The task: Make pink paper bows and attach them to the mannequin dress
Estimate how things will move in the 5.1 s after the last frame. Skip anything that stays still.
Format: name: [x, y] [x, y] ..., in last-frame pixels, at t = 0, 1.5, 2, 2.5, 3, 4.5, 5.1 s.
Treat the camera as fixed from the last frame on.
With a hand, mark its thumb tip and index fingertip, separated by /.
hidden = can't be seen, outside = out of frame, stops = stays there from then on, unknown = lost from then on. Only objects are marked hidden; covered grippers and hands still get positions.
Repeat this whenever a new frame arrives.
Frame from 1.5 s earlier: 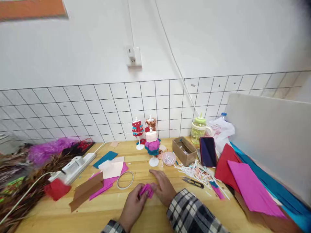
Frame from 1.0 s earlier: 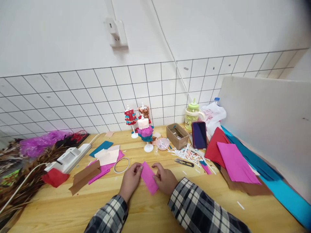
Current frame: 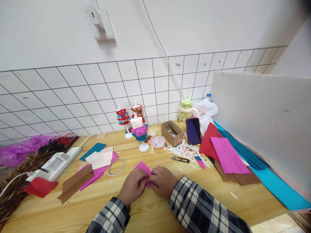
small pink crepe paper piece: [144, 172] [147, 161] [150, 161] [149, 161] [149, 162] [150, 167] [150, 167]
left hand: [146, 179]/[148, 180] [149, 174]/[150, 175] [151, 174]/[152, 173] [151, 173]/[152, 172] [150, 174]/[151, 172] stops
right hand: [151, 186]/[150, 183] [152, 173]/[152, 171] stops

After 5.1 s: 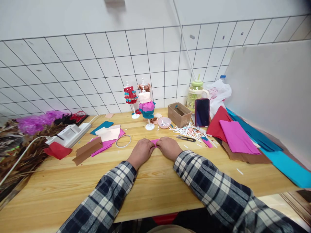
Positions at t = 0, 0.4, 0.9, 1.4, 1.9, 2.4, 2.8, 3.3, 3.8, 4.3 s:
small pink crepe paper piece: [155, 142] [155, 145] [155, 146] [155, 146] [158, 147] [155, 147] [155, 146] [156, 148] stops
right hand: [157, 145]/[158, 147] [157, 145]/[158, 147] [157, 145]/[158, 147] [158, 146]/[158, 148] [156, 149]/[156, 146] [155, 146]/[156, 146] [154, 147]/[156, 146] [158, 147]/[159, 146] [156, 152]/[154, 145] [158, 150]/[157, 150]

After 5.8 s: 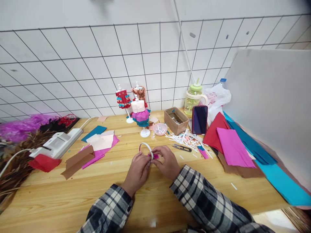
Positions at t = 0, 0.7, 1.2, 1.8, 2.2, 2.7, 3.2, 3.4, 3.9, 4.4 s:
thin white tape roll: [146, 152] [145, 154] [145, 156] [145, 159] [144, 159] [147, 157] [147, 158] [145, 161] [146, 157] [151, 155]
left hand: [149, 164]/[153, 161] [150, 165]/[153, 162] [147, 165]/[152, 166] [148, 168]/[157, 162] [151, 170]/[154, 165] [151, 170]/[156, 162] [151, 169]/[159, 162] [153, 172]/[156, 164] [153, 170]/[157, 160] [150, 168]/[156, 161]
right hand: [152, 161]/[151, 152] [152, 161]/[152, 158] [152, 165]/[149, 162] [153, 167]/[151, 163] [153, 169]/[151, 164] [154, 167]/[152, 160] [155, 166]/[154, 160] [153, 170]/[151, 165] [153, 166]/[154, 158] [154, 167]/[150, 162]

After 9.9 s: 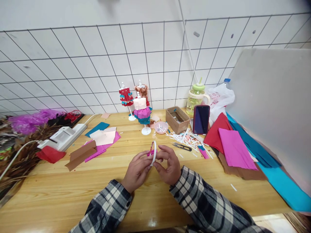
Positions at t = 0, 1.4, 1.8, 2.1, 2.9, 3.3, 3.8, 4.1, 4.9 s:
thin white tape roll: [153, 153] [145, 152] [142, 155] [143, 153] [143, 153] [143, 153] [145, 159] [147, 156] [147, 154]
left hand: [149, 166]/[156, 162] [147, 165]/[151, 162] [148, 165]/[152, 163] [148, 164]/[151, 162] [148, 164]/[151, 162] [147, 164]/[151, 164] [136, 160]/[140, 165] [137, 160]/[144, 156] [140, 159]/[145, 151]
right hand: [155, 163]/[155, 150] [150, 162]/[152, 151] [150, 162]/[151, 159] [150, 161]/[150, 156] [150, 162]/[152, 154] [150, 161]/[151, 156] [152, 158]/[150, 156] [157, 154]/[153, 155] [153, 156]/[152, 147]

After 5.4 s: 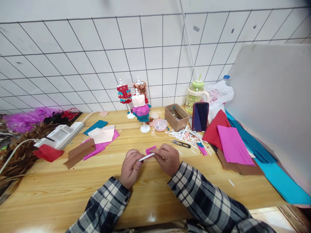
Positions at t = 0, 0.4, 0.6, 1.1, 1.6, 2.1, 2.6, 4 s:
thin white tape roll: [147, 157] [145, 151] [142, 149] [139, 150] [140, 149] [137, 147] [120, 144] [117, 146]
left hand: [141, 162]/[147, 161] [144, 160]/[148, 160] [145, 160]/[148, 156] [145, 159]/[149, 155] [146, 159]/[149, 154] [140, 153]/[142, 153] [126, 145]/[125, 142] [147, 156]/[149, 154]
right hand: [152, 155]/[149, 153] [152, 155]/[151, 147] [148, 159]/[149, 151] [149, 157]/[148, 152] [150, 155]/[147, 151] [150, 154]/[150, 155] [152, 153]/[153, 155] [149, 155]/[148, 154]

